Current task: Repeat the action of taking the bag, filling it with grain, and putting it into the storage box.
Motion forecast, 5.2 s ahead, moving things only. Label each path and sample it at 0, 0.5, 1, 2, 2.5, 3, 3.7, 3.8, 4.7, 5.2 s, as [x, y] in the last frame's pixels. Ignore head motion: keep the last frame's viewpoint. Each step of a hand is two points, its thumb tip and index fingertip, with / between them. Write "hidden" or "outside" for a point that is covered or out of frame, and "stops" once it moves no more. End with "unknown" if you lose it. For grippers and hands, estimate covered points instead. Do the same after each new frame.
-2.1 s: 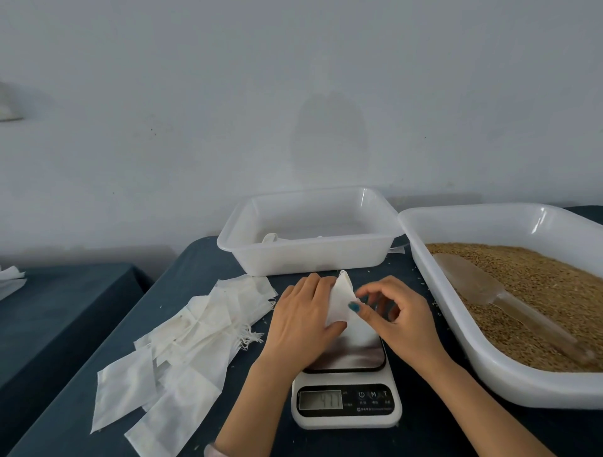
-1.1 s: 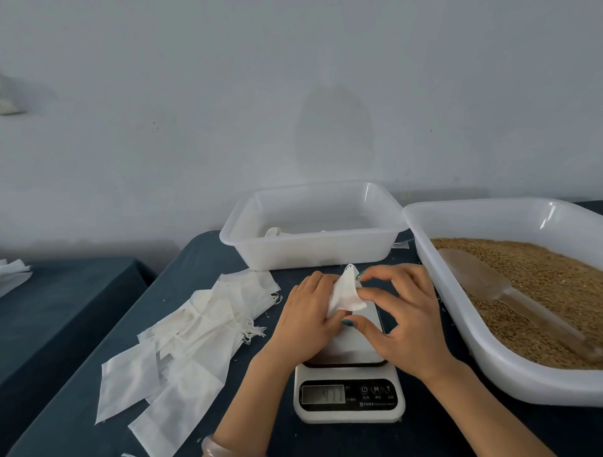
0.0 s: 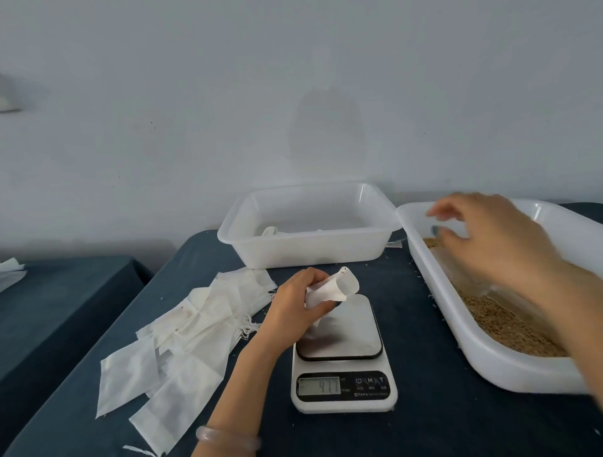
small white drawstring bag: [326, 292] [325, 292] [328, 294] [321, 287] [322, 289] [327, 299] [324, 295] [324, 295] [323, 291] [341, 296]
clear plastic scoop: [490, 291] [479, 281] [467, 265] [423, 238] [403, 259] [385, 254] [387, 243] [388, 242] [451, 236] [486, 287]
left hand: [337, 301]/[330, 285] [332, 302]/[327, 286] [334, 304]/[328, 286] [331, 291]/[322, 283] [333, 298]/[323, 283] [347, 306]/[331, 277] [343, 297]/[330, 274] [343, 297]/[330, 273] [327, 272]/[335, 275] [330, 275]/[336, 282]
right hand: [436, 222]/[431, 215] [473, 282]/[497, 296] [475, 274]/[469, 281] [444, 245]/[428, 237] [427, 250]/[409, 246] [404, 238]/[386, 237] [410, 226]/[391, 225] [411, 226]/[392, 225] [459, 245]/[451, 247] [487, 289]/[512, 297]

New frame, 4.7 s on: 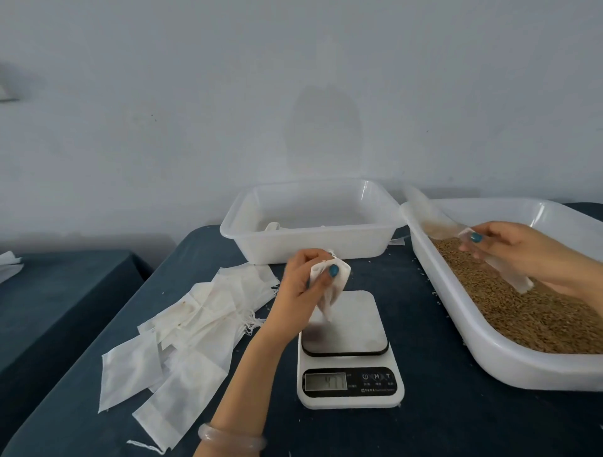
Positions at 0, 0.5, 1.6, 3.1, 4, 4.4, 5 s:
small white drawstring bag: [330, 286] [347, 292] [334, 308] hidden hidden hidden hidden
small white drawstring bag: hidden hidden hidden hidden hidden [200, 267] [259, 265]
clear plastic scoop: [459, 233] [492, 284] [497, 288] stops
left hand: [333, 267]/[342, 271] [337, 270]/[342, 278] [290, 254]/[302, 283] [307, 200]/[323, 204] [195, 304]/[204, 297] [187, 276]/[189, 273] [250, 279]/[252, 258]
right hand: [466, 242]/[458, 244] [492, 286]/[518, 294] [391, 283]/[403, 306] [385, 286]/[399, 308] [385, 288]/[397, 310] [386, 289]/[399, 311] [380, 281]/[387, 301]

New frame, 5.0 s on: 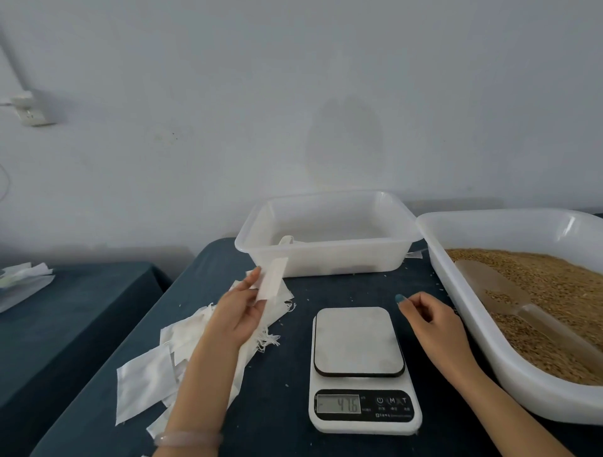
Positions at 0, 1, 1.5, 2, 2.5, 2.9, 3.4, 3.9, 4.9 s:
small white drawstring bag: [271, 279] [367, 316] [370, 314] [368, 307] [373, 310] [361, 317] [348, 304] [343, 303] [342, 304]
clear plastic scoop: [520, 306] [520, 306] [520, 306] [520, 306] [520, 306] [520, 306] [521, 307] [522, 308] [495, 276]
left hand: [263, 294]/[265, 272] [381, 314]/[376, 291] [372, 302]/[371, 300] [363, 297]/[364, 293] [375, 303]/[365, 299] [377, 327]/[367, 304] [360, 313]/[352, 301] [354, 312]/[344, 301] [353, 314]/[344, 302]
right hand: [394, 298]/[403, 318] [386, 302]/[392, 297] [402, 293]/[384, 298] [375, 315]/[381, 304] [381, 313]/[379, 310] [375, 319]/[373, 316] [444, 256]/[437, 238] [516, 305]/[542, 315] [489, 274]/[493, 288]

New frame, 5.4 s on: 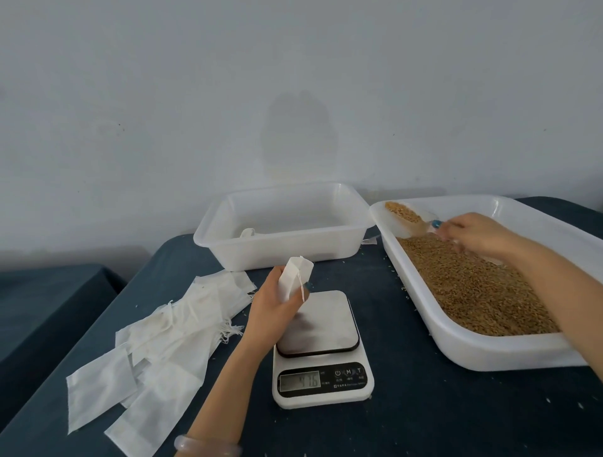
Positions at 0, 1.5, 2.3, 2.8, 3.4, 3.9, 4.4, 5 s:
small white drawstring bag: [293, 279] [301, 291] [295, 284] [289, 289] [317, 308] [314, 311] [314, 311] [319, 293]
clear plastic scoop: [424, 226] [350, 247] [366, 253] [422, 232] [440, 258] [456, 281] stops
left hand: [307, 287]/[302, 277] [316, 294]/[304, 277] [310, 282]/[305, 278] [300, 268]/[310, 273] [300, 280]/[307, 273] [278, 278]/[283, 277] [287, 281]/[287, 288] [306, 270]/[307, 263]
right hand: [436, 227]/[439, 244] [358, 228]/[347, 226] [383, 242]/[371, 244] [428, 238]/[428, 238] [392, 231]/[386, 227] [358, 278]/[370, 302] stops

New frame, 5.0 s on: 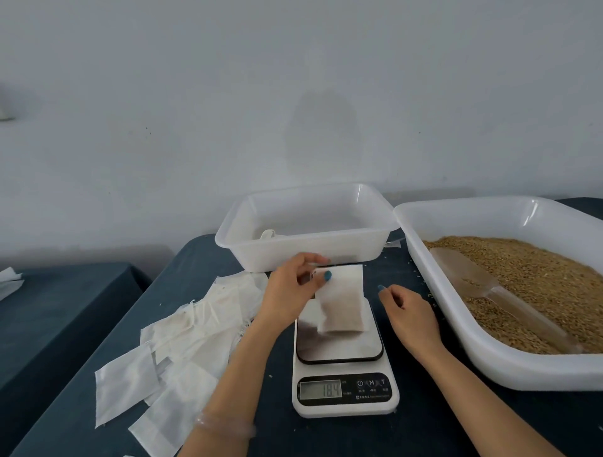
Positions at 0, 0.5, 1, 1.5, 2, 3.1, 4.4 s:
small white drawstring bag: [340, 299] [322, 209] hidden hidden hidden hidden hidden
left hand: [327, 274]/[328, 267] [305, 206]/[312, 205] [301, 218]/[307, 221] [255, 293]/[226, 294] [232, 294]/[219, 298] [310, 274]/[313, 267] [339, 281]/[328, 285]
right hand: [379, 287]/[392, 311] [378, 288]/[389, 312] [377, 290]/[387, 313] [377, 290]/[389, 314] [376, 291]/[385, 314] [367, 287]/[358, 287] [338, 267]/[344, 269]

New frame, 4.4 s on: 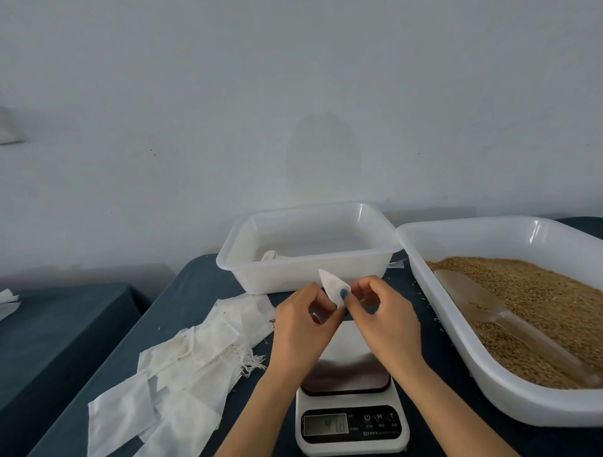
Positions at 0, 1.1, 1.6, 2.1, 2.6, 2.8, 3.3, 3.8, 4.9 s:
small white drawstring bag: [334, 290] [334, 309] [322, 309] [321, 308] [319, 312] [321, 311] [324, 313] [323, 312] [325, 325]
clear plastic scoop: [499, 315] [499, 315] [499, 315] [504, 315] [488, 294] [485, 282] [476, 295] [472, 261] [395, 297]
left hand: [344, 306]/[332, 311] [348, 308]/[326, 267] [340, 327]/[333, 309] [331, 321]/[317, 314] [342, 318]/[319, 292] [331, 314]/[321, 304] [344, 322]/[327, 298] [339, 309]/[331, 300] [349, 333]/[335, 309]
right hand: [342, 292]/[348, 294] [350, 317]/[342, 303] [346, 335]/[336, 328] [500, 314]/[524, 301] [479, 287]/[501, 296] [496, 294]/[496, 291] [468, 294]/[483, 318] [476, 269]/[483, 289] [409, 291]/[396, 283]

